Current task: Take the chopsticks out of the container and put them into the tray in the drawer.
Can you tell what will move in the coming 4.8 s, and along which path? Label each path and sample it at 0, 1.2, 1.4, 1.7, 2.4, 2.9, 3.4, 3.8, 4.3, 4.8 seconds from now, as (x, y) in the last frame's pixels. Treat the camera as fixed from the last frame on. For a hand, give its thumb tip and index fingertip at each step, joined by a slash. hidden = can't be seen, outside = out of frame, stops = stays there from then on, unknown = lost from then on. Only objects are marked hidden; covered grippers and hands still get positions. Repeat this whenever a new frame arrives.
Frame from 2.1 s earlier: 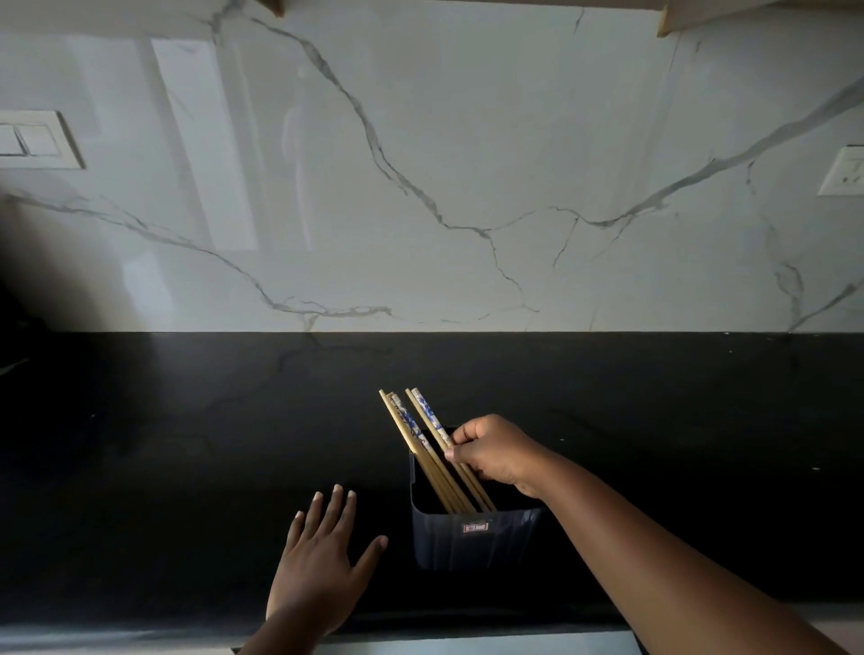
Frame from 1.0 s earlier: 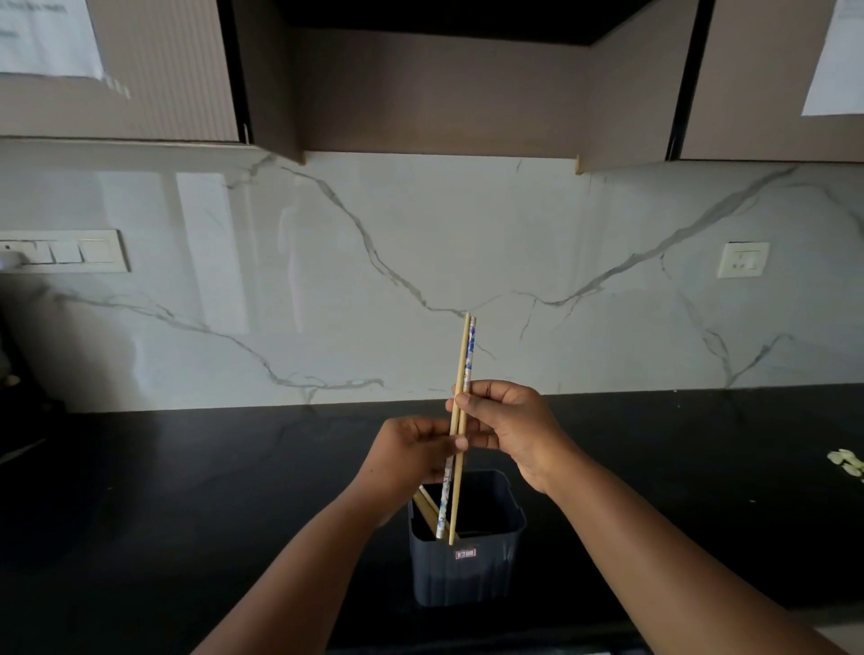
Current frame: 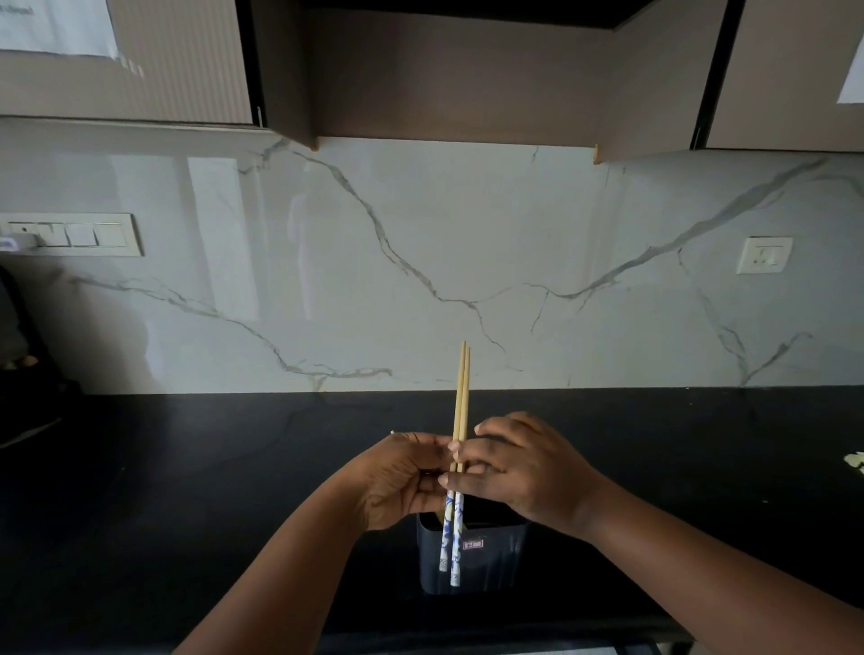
pair of wooden chopsticks with blue-patterned ends: (458, 463) (493, 649) outside outside outside outside outside outside outside hidden
pair of wooden chopsticks with blue-patterned ends: hidden hidden hidden hidden hidden hidden hidden (434, 494) (443, 493) (468, 430)
left hand: (463, 454)/(478, 454) (377, 536)/(370, 513) (387, 583)/(359, 535) (386, 580)/(359, 532) (388, 579)/(360, 533) (387, 576)/(361, 531) (388, 609)/(359, 558) (386, 575)/(356, 527) stops
right hand: (469, 465)/(444, 469) outside outside outside outside outside (446, 518)/(442, 517) (440, 508)/(438, 501) (443, 507)/(448, 500) (462, 432)/(461, 424)

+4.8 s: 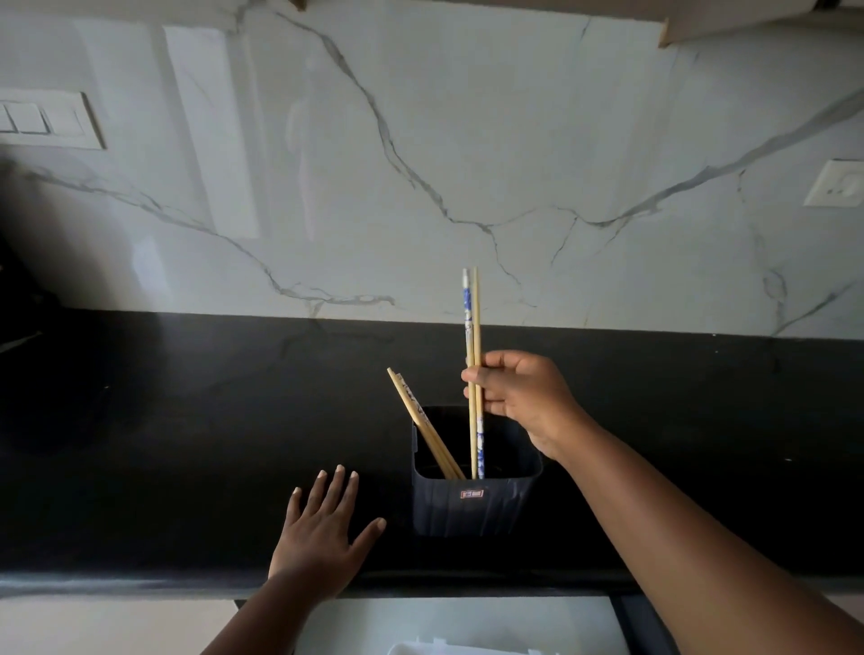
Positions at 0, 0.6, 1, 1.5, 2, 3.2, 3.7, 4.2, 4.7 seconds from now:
pair of wooden chopsticks with blue-patterned ends: (474, 374) (471, 357) (463, 393) (450, 386) (460, 404) outside outside outside hidden
left hand: (378, 519)/(347, 467) (435, 408)/(462, 378) (447, 419)/(469, 412) (445, 316)/(451, 328) (456, 342)/(459, 344) (379, 524)/(355, 473) stops
right hand: (467, 376)/(467, 366) (467, 332)/(457, 324) (453, 355)/(443, 354) (454, 355)/(443, 341) (449, 385)/(446, 371) outside outside (439, 434)/(443, 432) (437, 455)/(436, 451)

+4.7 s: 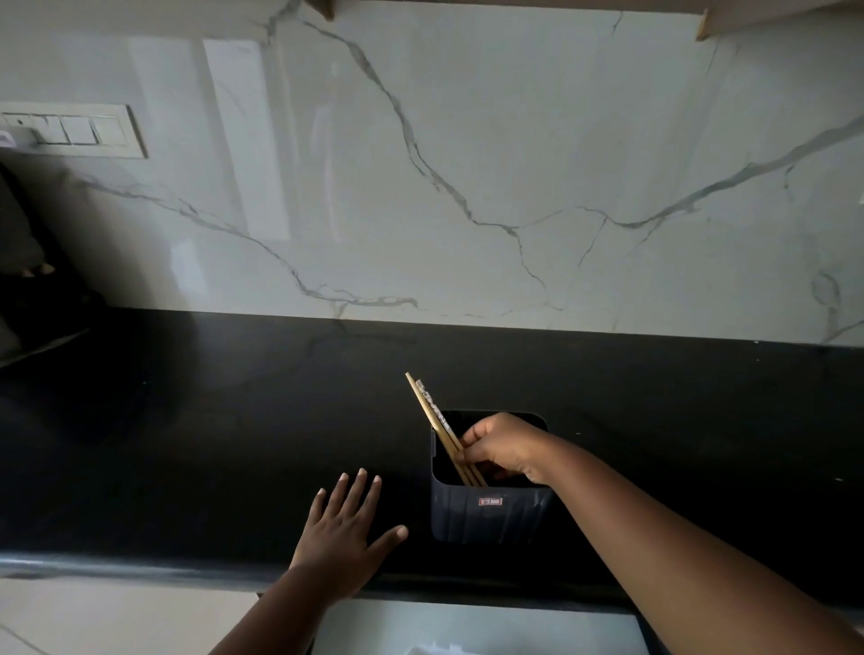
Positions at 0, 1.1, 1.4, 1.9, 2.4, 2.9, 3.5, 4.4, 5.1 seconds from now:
pair of wooden chopsticks with blue-patterned ends: (454, 439) (494, 367) (499, 348) (486, 420) (477, 424) (510, 539) outside outside hidden
single wooden chopstick with blue-patterned end: hidden (464, 460) (464, 460) (464, 460) (464, 460) (464, 460) (464, 460) (464, 460) (456, 442)
left hand: (400, 527)/(371, 471) (507, 390)/(516, 368) (481, 394)/(484, 368) (499, 435)/(522, 406) (492, 456)/(495, 397) (408, 459)/(389, 411) (383, 524)/(369, 473) stops
right hand: (457, 459)/(455, 455) (487, 348)/(480, 346) (524, 321)/(513, 296) (516, 406)/(470, 387) (472, 418)/(476, 410) (499, 586)/(506, 578) outside outside/(465, 652) (451, 455)/(468, 457)

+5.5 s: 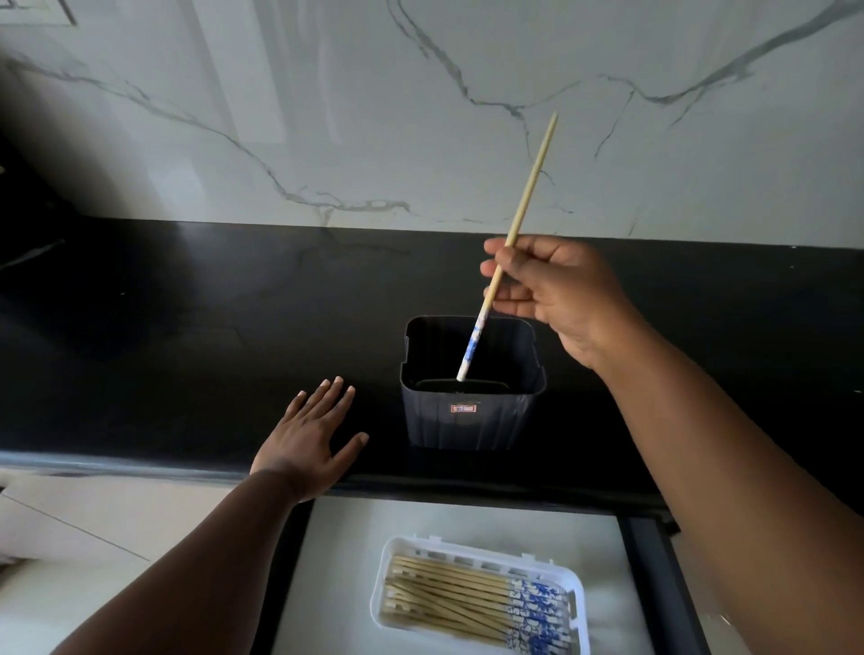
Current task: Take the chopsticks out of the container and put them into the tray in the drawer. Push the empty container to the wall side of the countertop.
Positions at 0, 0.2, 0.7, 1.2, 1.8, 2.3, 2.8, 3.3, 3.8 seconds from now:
single wooden chopstick with blue-patterned end: (509, 246) (526, 249) (457, 583) (469, 583) hidden hidden hidden hidden hidden
kitchen drawer with black handle: (462, 597) (462, 597) (462, 597) (462, 597) (462, 597) (453, 596) (448, 592) (459, 546) (465, 511)
left hand: (362, 431)/(348, 379) (363, 433)/(348, 381) (359, 432)/(346, 383) (360, 431)/(347, 386) outside/(370, 566) outside outside outside/(314, 633) (368, 592)/(351, 506)
right hand: (499, 255)/(486, 250) (521, 274)/(500, 258) (470, 593)/(457, 581) (486, 610)/(470, 595) outside outside outside outside (558, 626)/(549, 544)

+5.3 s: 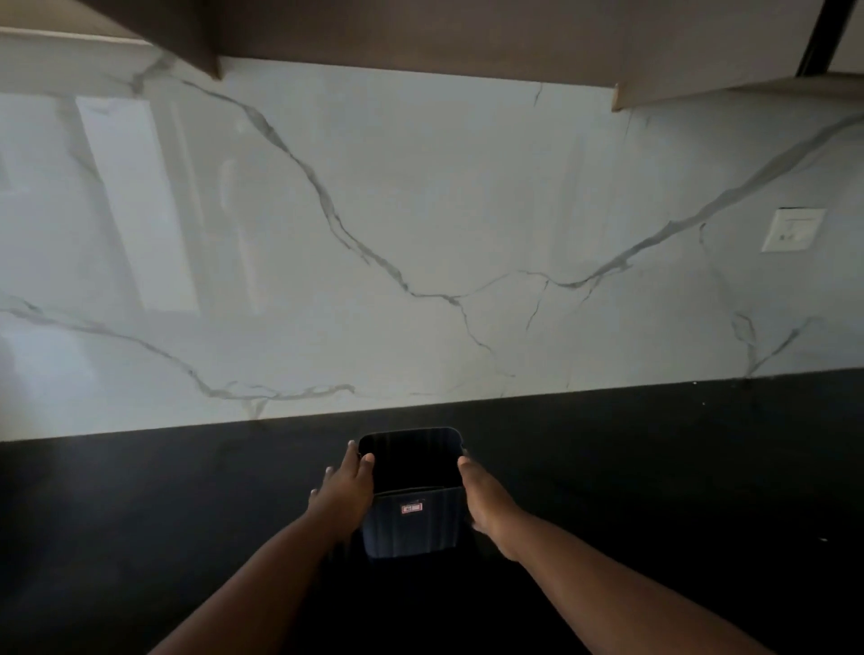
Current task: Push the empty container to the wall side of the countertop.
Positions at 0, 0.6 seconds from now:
left hand: (364, 454)/(352, 438) (376, 432)/(340, 420)
right hand: (463, 454)/(458, 448) (462, 429)/(476, 435)

